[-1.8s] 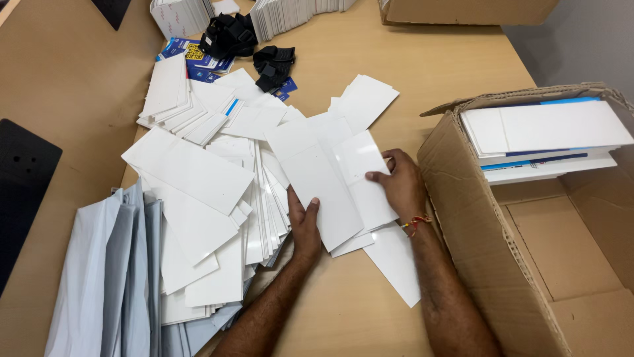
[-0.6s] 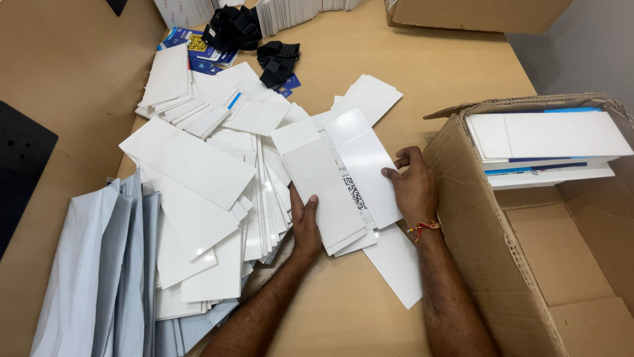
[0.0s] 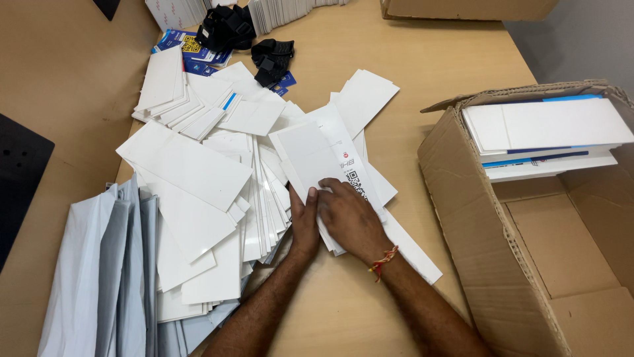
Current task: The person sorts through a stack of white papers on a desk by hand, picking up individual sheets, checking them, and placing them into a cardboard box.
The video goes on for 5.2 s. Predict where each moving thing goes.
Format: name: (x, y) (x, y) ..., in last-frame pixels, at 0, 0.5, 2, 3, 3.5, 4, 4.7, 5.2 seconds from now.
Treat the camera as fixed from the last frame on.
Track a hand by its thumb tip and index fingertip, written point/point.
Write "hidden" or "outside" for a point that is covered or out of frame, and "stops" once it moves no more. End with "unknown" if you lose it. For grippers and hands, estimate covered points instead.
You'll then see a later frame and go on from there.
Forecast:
stack of white cards: (315, 178) (322, 188) (328, 187) (332, 182) (333, 97) outside (596, 228) (530, 212)
left hand: (312, 189)/(300, 172) (311, 194)/(295, 177) (314, 197)/(301, 173) (325, 190)/(311, 171) (328, 113)/(323, 90) outside (549, 274)/(555, 243) (488, 257)/(490, 242)
right hand: (324, 202)/(324, 194) (362, 175)/(373, 160) (408, 148)/(410, 127) (349, 179)/(352, 156) (424, 61)/outside outside (618, 243)/(610, 217) (560, 250)/(550, 202)

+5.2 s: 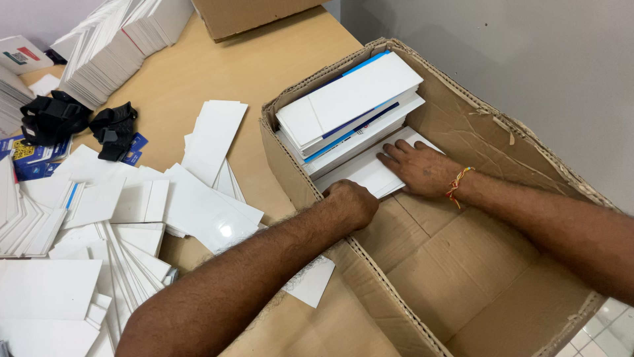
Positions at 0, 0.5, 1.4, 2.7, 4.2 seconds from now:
stack of white cards: (374, 169) (366, 169) (362, 159) (372, 163) (372, 163)
stack of white cards: hidden hidden hidden (186, 211) (165, 240)
left hand: (349, 229)/(350, 213) (349, 236)/(347, 219) (399, 193)/(395, 179) (213, 235)/(209, 224) (159, 246)/(177, 232)
right hand: (406, 191)/(381, 155) (407, 192)/(381, 159) (410, 184)/(386, 164) (200, 151)/(221, 132) (190, 212)/(193, 194)

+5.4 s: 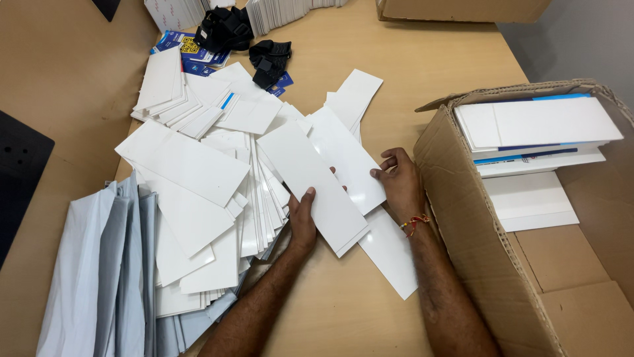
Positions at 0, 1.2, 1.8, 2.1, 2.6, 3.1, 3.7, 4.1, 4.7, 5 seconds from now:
stack of white cards: (312, 186) (315, 189) (300, 176) (309, 187) (314, 188) (311, 182) (349, 177) (367, 179) (369, 183) (327, 140)
left hand: (312, 188)/(314, 175) (316, 191)/(317, 175) (290, 191)/(311, 180) (311, 189)/(311, 181) (311, 192)/(313, 182) (306, 184)/(318, 175) (350, 202)/(340, 174) (355, 195)/(342, 165) (370, 211)/(329, 165) (381, 212)/(329, 176)
right hand: (373, 174)/(383, 160) (373, 173)/(388, 156) (330, 219)/(323, 192) (329, 202)/(332, 193) (341, 175)/(357, 154) (350, 195)/(351, 178) (357, 191)/(370, 160) (368, 195)/(383, 172) (387, 185)/(393, 168) (362, 166)/(378, 137)

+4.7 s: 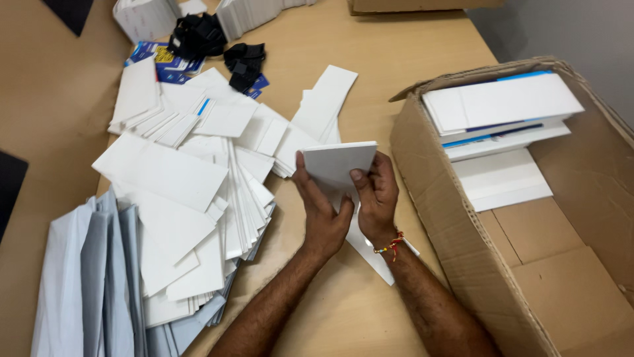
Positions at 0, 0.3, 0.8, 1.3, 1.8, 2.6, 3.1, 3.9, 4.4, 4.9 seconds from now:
stack of white cards: (339, 171) (287, 132) (399, 33) (624, 142) (492, 176) (485, 171) (507, 155) (490, 160) stops
stack of white cards: hidden hidden hidden hidden hidden hidden hidden (318, 89) (354, 85) (269, 139)
left hand: (345, 198)/(299, 157) (356, 198)/(302, 169) (400, 97)/(354, 19) (536, 191)/(569, 104) (453, 213)/(486, 165) (454, 212)/(453, 198) (564, 182)/(564, 168) (332, 182)/(334, 177) (312, 171)/(313, 166) (291, 157)/(281, 142)
right hand: (356, 171)/(361, 153) (322, 154)/(334, 124) (420, 35)/outside outside (534, 194)/(518, 163) (543, 178)/(533, 164) (540, 172)/(540, 163) (301, 115)/(338, 90) (350, 113)/(359, 97) (301, 176)/(300, 162)

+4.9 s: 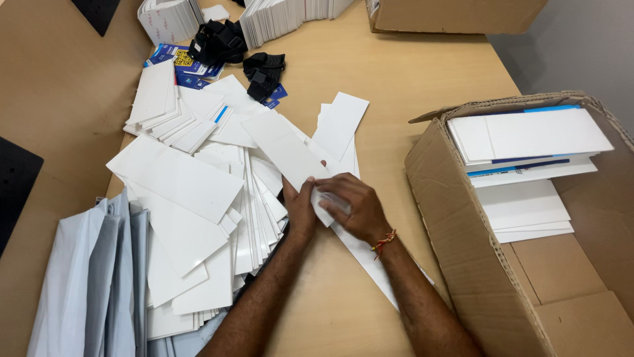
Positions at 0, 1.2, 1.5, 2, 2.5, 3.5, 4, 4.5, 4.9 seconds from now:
stack of white cards: (289, 159) (306, 169) (306, 170) (311, 181) (310, 181) (317, 183) (317, 182) (308, 166) (321, 187)
glossy white card: (374, 260) (374, 260) (374, 260) (374, 260) (396, 203) hidden hidden hidden hidden
left hand: (309, 178)/(299, 162) (316, 191)/(311, 175) (315, 185)/(307, 169) (313, 188)/(302, 171) (304, 189)/(308, 169) (320, 189)/(318, 173) (321, 191)/(321, 172) (305, 181)/(318, 175) (314, 184)/(315, 176)
right hand: (320, 201)/(320, 187) (369, 158)/(387, 121) (353, 171)/(349, 150) (356, 215)/(369, 194) (393, 217)/(402, 197) (356, 174)/(381, 160) (378, 152)/(387, 129) (318, 199)/(317, 179) (365, 176)/(380, 156)

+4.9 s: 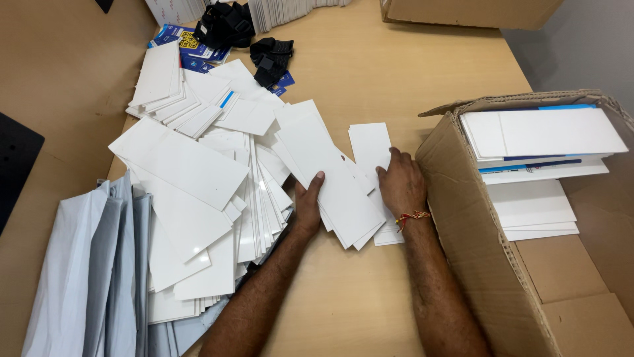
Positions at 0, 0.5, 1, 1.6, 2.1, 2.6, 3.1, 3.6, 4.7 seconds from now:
stack of white cards: (327, 177) (326, 177) (309, 160) (350, 177) (369, 181) (375, 197) (337, 98) (562, 75) (539, 214)
left hand: (321, 173)/(321, 165) (321, 174)/(322, 170) (311, 173)/(316, 166) (343, 179)/(331, 161) (364, 188)/(342, 159) (365, 195)/(337, 157) (389, 184)/(314, 144) (506, 150)/(512, 51) (495, 246)/(506, 224)
right hand: (373, 168)/(390, 147) (374, 166)/(396, 134) (340, 181)/(342, 157) (356, 171)/(367, 149) (374, 196)/(397, 166) (391, 196)/(407, 172) (388, 112)/(395, 72) unknown

